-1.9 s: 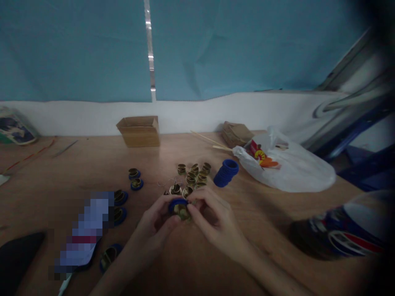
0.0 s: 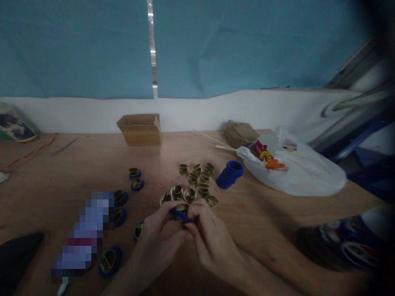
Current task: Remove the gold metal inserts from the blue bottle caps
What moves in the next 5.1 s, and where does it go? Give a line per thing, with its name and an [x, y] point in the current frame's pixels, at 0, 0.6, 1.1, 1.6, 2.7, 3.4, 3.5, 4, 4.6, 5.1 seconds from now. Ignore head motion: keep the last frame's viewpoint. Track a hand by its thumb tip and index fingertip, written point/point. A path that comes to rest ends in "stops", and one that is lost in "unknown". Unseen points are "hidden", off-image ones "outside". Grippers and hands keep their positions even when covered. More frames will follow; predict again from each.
blue plastic cap ring: [180, 215] [177, 218] [175, 221] [176, 220] [177, 223] [177, 222] [178, 222] [174, 216] [161, 201] [180, 177]
gold metal insert: [181, 210] [180, 210] [180, 216] [181, 217] [181, 220] [181, 218] [182, 218] [184, 212] [193, 208] [195, 209]
left hand: [188, 230]/[190, 210] [177, 218]/[174, 210] [175, 212]/[174, 212] [177, 213]/[175, 212] [178, 214]/[176, 216] [178, 213]/[175, 215] [177, 213]/[174, 214] [172, 206]/[170, 208] [164, 196]/[160, 199] [176, 175]/[180, 172]
right hand: [193, 223]/[189, 225] [188, 210]/[188, 212] [184, 219]/[191, 226] [185, 218]/[190, 226] [184, 220]/[194, 226] [185, 218]/[193, 224] [185, 217]/[194, 223] [184, 215]/[196, 218] [190, 213]/[207, 215] [192, 213]/[205, 218]

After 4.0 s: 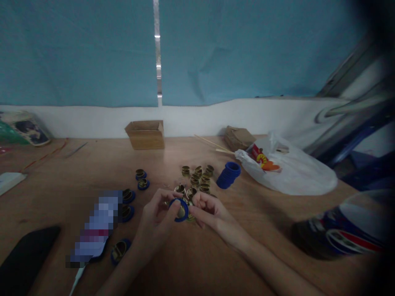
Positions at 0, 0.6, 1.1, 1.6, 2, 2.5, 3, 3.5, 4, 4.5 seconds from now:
blue plastic cap ring: [179, 210] [167, 197] [184, 175] [235, 162] [234, 167] stops
gold metal insert: [188, 206] [196, 201] [198, 203] [192, 212] [194, 209] [199, 201] [196, 196] [188, 188] [172, 181] [162, 191]
left hand: [178, 200]/[176, 203] [170, 192]/[166, 196] [181, 173]/[184, 170] [231, 158]/[233, 164] [238, 153]/[235, 156] [197, 191]/[202, 204] [196, 196]/[198, 192] [186, 184]/[190, 183] [171, 176]/[171, 175] [163, 190]/[164, 192]
right hand: [189, 206]/[198, 211] [193, 205]/[208, 208] [195, 207]/[207, 211] [189, 222]/[198, 222] [189, 217]/[199, 216] [191, 211]/[207, 209] [197, 197]/[200, 209] [208, 189]/[210, 208] [215, 182]/[214, 188] [212, 185]/[209, 190]

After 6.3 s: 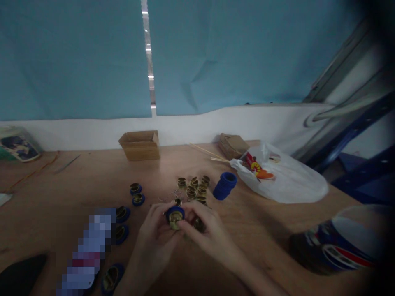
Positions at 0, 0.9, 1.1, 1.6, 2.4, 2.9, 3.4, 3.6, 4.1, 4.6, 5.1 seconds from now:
blue plastic cap ring: [175, 214] [176, 214] [175, 215] [175, 217] [172, 219] [176, 224] [180, 220] hidden hidden hidden outside
gold metal insert: [175, 220] [178, 222] [177, 225] [178, 227] [173, 217] [179, 219] [190, 206] [182, 211] [174, 219] stops
left hand: [181, 230]/[177, 207] [178, 228]/[180, 210] [184, 234]/[181, 209] [182, 236]/[182, 212] [176, 230]/[175, 209] [175, 229]/[173, 223] [169, 214]/[161, 211] [177, 220]/[176, 213] [174, 220]/[179, 215] [175, 221]/[179, 217] [169, 217]/[172, 208]
right hand: [180, 219]/[178, 213] [185, 219]/[183, 210] [185, 219]/[184, 213] [185, 220]/[184, 218] [184, 226]/[183, 231] [181, 212]/[187, 222] [189, 203]/[200, 211] [183, 213]/[196, 218] [178, 235]/[184, 239] [177, 227]/[185, 236] [180, 218]/[187, 236]

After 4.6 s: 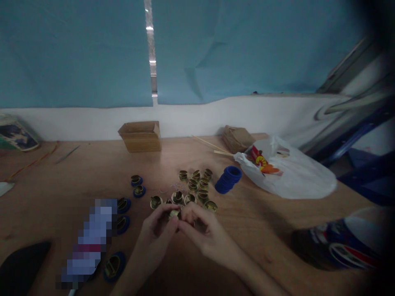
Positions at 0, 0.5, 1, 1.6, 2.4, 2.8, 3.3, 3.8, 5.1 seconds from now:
blue plastic cap ring: hidden outside outside [211, 216] [237, 171] stops
gold metal insert: [176, 215] [176, 212] [146, 203] [119, 236] [166, 225] stops
blue plastic cap ring: [114, 266] [114, 266] [114, 266] [114, 266] [114, 266] [114, 266] [140, 264] [185, 222] [190, 238]
gold metal insert: [112, 265] [112, 265] [112, 265] [112, 265] [112, 265] [112, 265] [137, 264] [182, 227] [192, 249]
left hand: [178, 215]/[181, 210] [171, 210]/[174, 202] [146, 201]/[145, 193] [124, 246]/[125, 230] [163, 231]/[165, 211] [110, 284]/[117, 262] [134, 263]/[141, 253] [174, 220]/[169, 203] [198, 259]/[199, 230]
right hand: [180, 221]/[187, 230] [183, 212]/[189, 230] [185, 191]/[186, 197] outside/[133, 282] [233, 171]/[232, 161] [240, 182]/[240, 169] [215, 225]/[208, 217] [193, 224]/[184, 216] [200, 248]/[203, 230]

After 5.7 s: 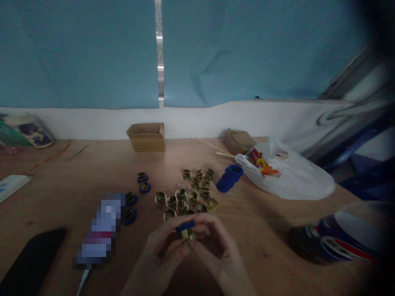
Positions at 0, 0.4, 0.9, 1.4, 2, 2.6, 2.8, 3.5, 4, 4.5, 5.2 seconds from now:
blue plastic cap ring: [185, 226] [182, 227] [182, 228] [185, 232] [182, 231] [185, 239] [185, 246] hidden hidden [180, 229] [138, 217]
gold metal insert: [188, 235] [185, 235] [184, 237] [185, 238] [181, 228] [186, 231] [187, 236] [188, 238] [187, 252] [185, 250] [154, 232]
left hand: [186, 244]/[192, 220] [185, 242]/[187, 217] [192, 251]/[191, 220] [190, 249]/[195, 224] [188, 247]/[186, 221] [181, 237]/[178, 226] [183, 242]/[180, 241] [176, 231]/[178, 229] [176, 256]/[183, 243] [191, 261]/[197, 234] [161, 237]/[157, 223]
right hand: [192, 241]/[194, 224] [193, 238]/[192, 222] [193, 233]/[190, 223] [194, 233]/[192, 233] [191, 239]/[186, 242] [198, 234]/[193, 224] [195, 233]/[192, 239] [188, 246]/[199, 254] [187, 263]/[199, 274] [190, 256]/[197, 276] [217, 225]/[214, 232]

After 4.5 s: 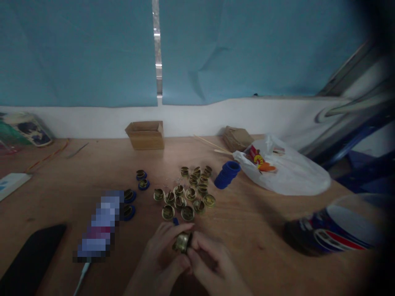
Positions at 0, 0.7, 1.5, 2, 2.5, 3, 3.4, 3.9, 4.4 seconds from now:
blue plastic cap ring: [175, 221] [135, 210] [135, 210] [157, 222] [165, 219] [214, 187] [235, 164] stops
gold metal insert: [181, 243] [152, 226] [156, 209] stops
blue cap with gold insert: [128, 212] [128, 212] [128, 212] [128, 212] [128, 212] [128, 212] [128, 212] [127, 211] [140, 209]
left hand: [187, 253]/[194, 227] [159, 231]/[155, 219] [142, 216]/[148, 203] [157, 224]/[153, 210] [163, 223]/[160, 206] [160, 224]/[164, 216] [126, 218]/[124, 205] [128, 210]/[127, 206] [136, 206]/[137, 205]
right hand: [187, 248]/[193, 267] [213, 219]/[210, 226] [220, 220]/[212, 221] [184, 176]/[184, 181] [175, 212]/[170, 198] [212, 193]/[210, 180] [233, 165]/[233, 158] [239, 161]/[241, 153] [243, 174]/[240, 167]

